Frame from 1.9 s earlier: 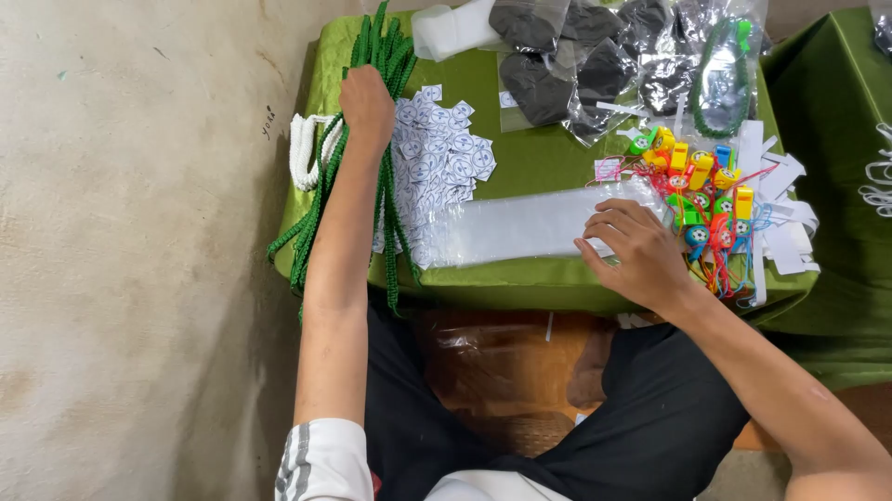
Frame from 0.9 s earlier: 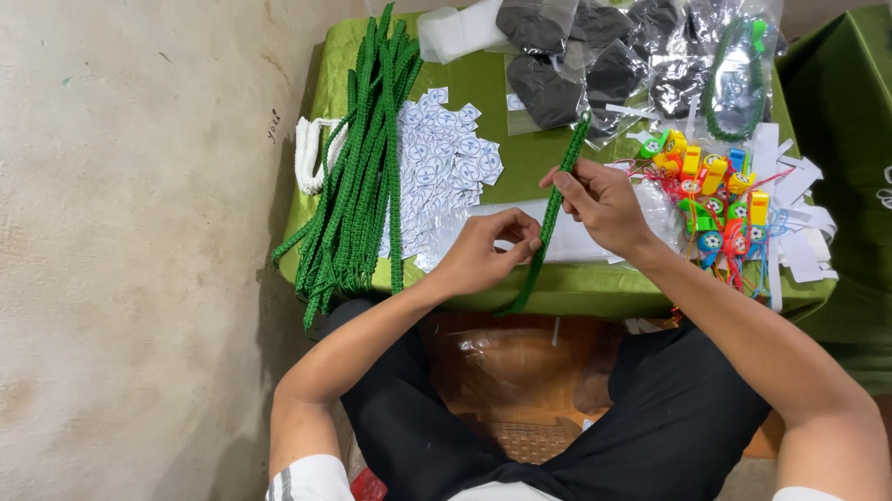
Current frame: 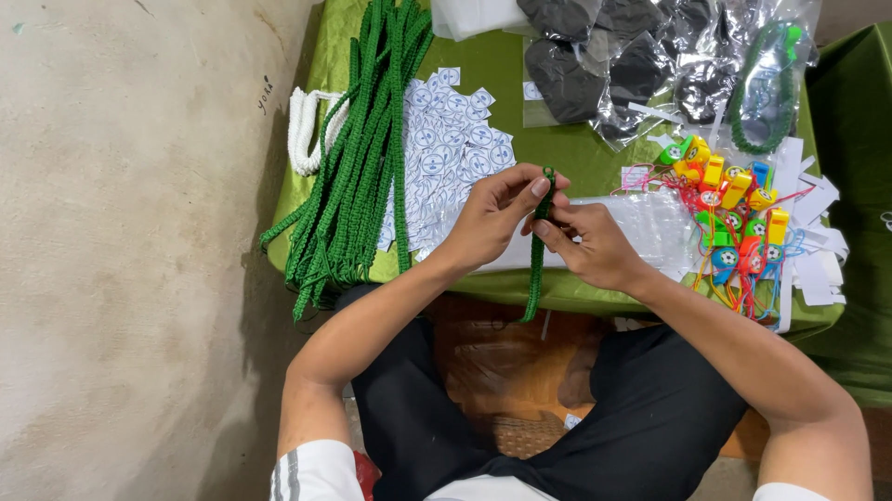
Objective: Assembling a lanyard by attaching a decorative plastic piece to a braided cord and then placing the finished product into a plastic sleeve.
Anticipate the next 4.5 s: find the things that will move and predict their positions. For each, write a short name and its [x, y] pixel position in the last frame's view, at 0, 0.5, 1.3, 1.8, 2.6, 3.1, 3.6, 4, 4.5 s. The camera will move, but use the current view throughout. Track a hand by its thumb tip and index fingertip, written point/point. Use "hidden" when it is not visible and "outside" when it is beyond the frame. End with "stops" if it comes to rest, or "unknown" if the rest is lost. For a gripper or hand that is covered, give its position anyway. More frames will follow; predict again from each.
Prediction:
left hand: [543, 179]/[563, 182] [537, 168]/[554, 185] [537, 174]/[555, 199] [536, 193]/[553, 191] [534, 185]/[552, 200] [539, 199]/[555, 194] [539, 200]/[557, 195] [534, 187]/[556, 200] [532, 190]/[555, 199]
right hand: [541, 217]/[555, 250] [528, 212]/[543, 243] [529, 220]/[541, 255] [532, 214]/[536, 249] [530, 219]/[539, 252] [528, 212]/[536, 248] [527, 218]/[531, 251] stops

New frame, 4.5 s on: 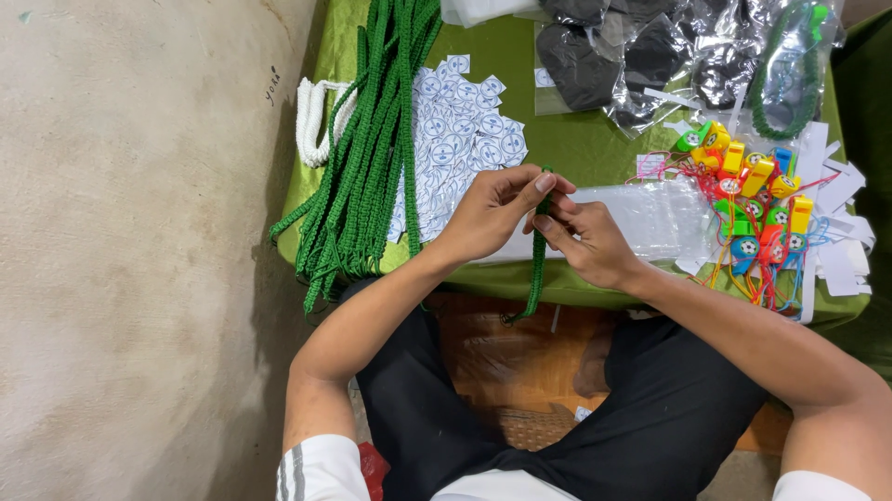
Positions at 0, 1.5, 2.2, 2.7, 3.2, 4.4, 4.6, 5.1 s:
green braided cord: [538, 259] [537, 261] [535, 260] [536, 261] [518, 258] [531, 262] stops
left hand: [546, 177]/[569, 187] [547, 175]/[565, 189] [540, 169]/[561, 191] [548, 185]/[562, 194] [540, 172]/[550, 197] [562, 198]/[573, 220] [566, 199]/[573, 220] [563, 206]/[568, 229]
right hand: [535, 210]/[545, 244] [533, 211]/[547, 244] [531, 217]/[542, 249] [542, 208]/[546, 242] [560, 195]/[558, 228] [564, 191]/[556, 189] [565, 189]/[559, 187] [576, 176]/[571, 179]

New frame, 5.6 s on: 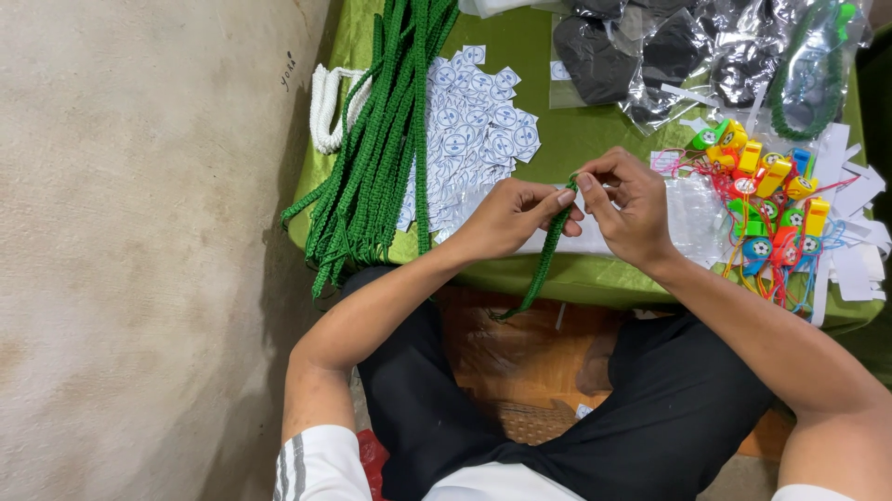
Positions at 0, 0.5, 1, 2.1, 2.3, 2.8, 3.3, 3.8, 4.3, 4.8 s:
left hand: [572, 191]/[581, 219] [576, 194]/[576, 225] [572, 190]/[570, 225] [573, 230]/[577, 221] [573, 200]/[580, 222] [575, 208]/[575, 220] [565, 228]/[563, 226] [562, 228]/[563, 220] [563, 234]/[560, 228] [571, 214]/[556, 233]
right hand: [585, 172]/[580, 173] [582, 175]/[577, 177] [580, 178]/[574, 179] [578, 183]/[573, 183] [574, 182]/[569, 182] [577, 179]/[570, 181] [581, 179]/[576, 185] [571, 183]/[573, 192] [578, 180]/[579, 196] [573, 184]/[576, 199]

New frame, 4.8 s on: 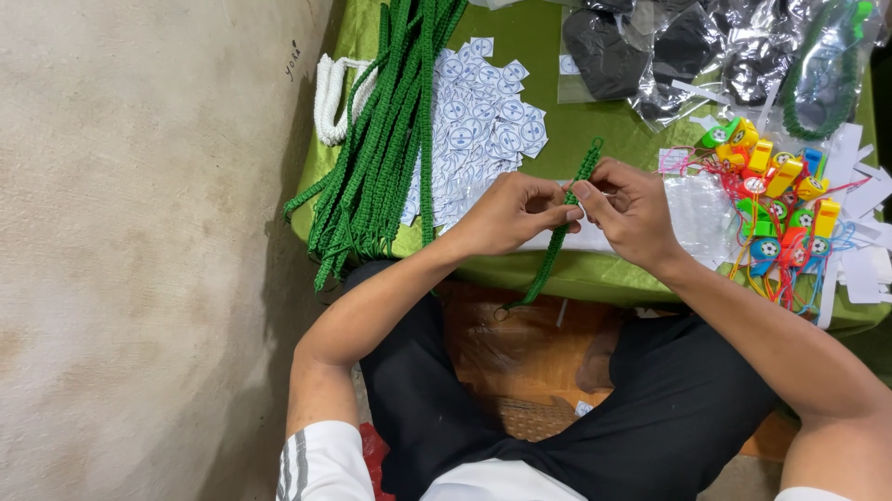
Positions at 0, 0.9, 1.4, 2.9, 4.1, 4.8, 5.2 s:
green braided cord: [557, 238] [562, 236] [562, 233] [564, 230] [569, 219] [568, 217] [570, 207]
left hand: [580, 210]/[564, 230] [574, 234]/[569, 225] [579, 211]/[566, 226] [585, 211]/[575, 221] [585, 222]/[588, 215] [573, 228]/[575, 216] [585, 198]/[583, 224]
right hand: [581, 180]/[584, 195] [581, 177]/[582, 191] [582, 177]/[585, 189] [585, 175]/[583, 189] [591, 176]/[574, 184] [585, 180]/[570, 177] [579, 178]/[564, 178]

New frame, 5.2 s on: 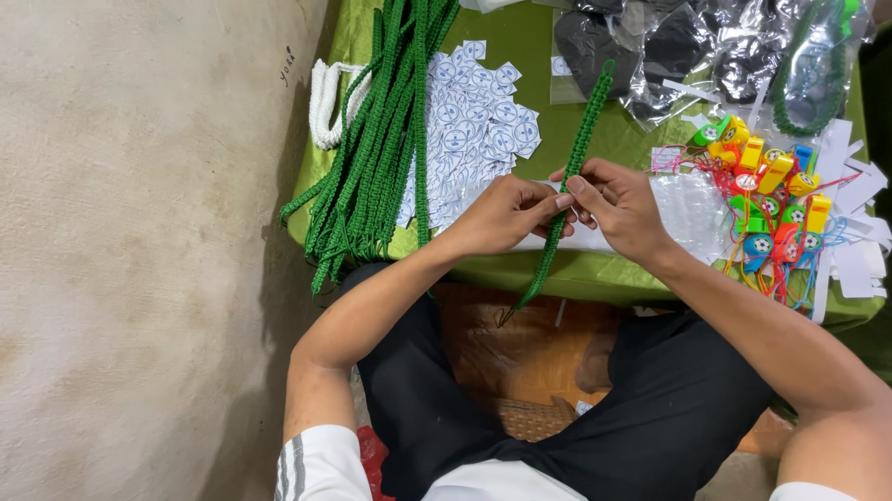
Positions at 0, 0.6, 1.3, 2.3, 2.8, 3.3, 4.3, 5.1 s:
green braided cord: [563, 206] [566, 202] [568, 192] stops
left hand: [577, 197]/[575, 222] [578, 206]/[577, 218] [569, 208]/[566, 221] [572, 210]/[569, 217] [572, 226]/[570, 220] [570, 240]/[564, 222] [576, 228]/[567, 242] [573, 245]/[557, 233]

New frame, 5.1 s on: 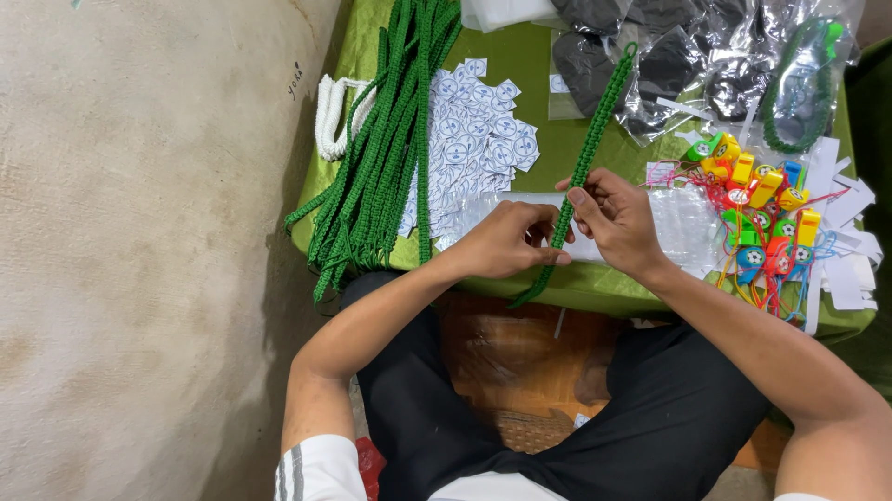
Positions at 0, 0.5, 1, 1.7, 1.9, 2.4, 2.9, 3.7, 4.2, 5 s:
left hand: [570, 256]/[555, 244] [573, 253]/[555, 251] [565, 247]/[554, 243] [565, 252]/[551, 253] [569, 240]/[558, 256] [563, 246]/[550, 254] [560, 250]/[550, 251] [573, 238]/[560, 247] [573, 224]/[566, 239] [577, 216]/[570, 246]

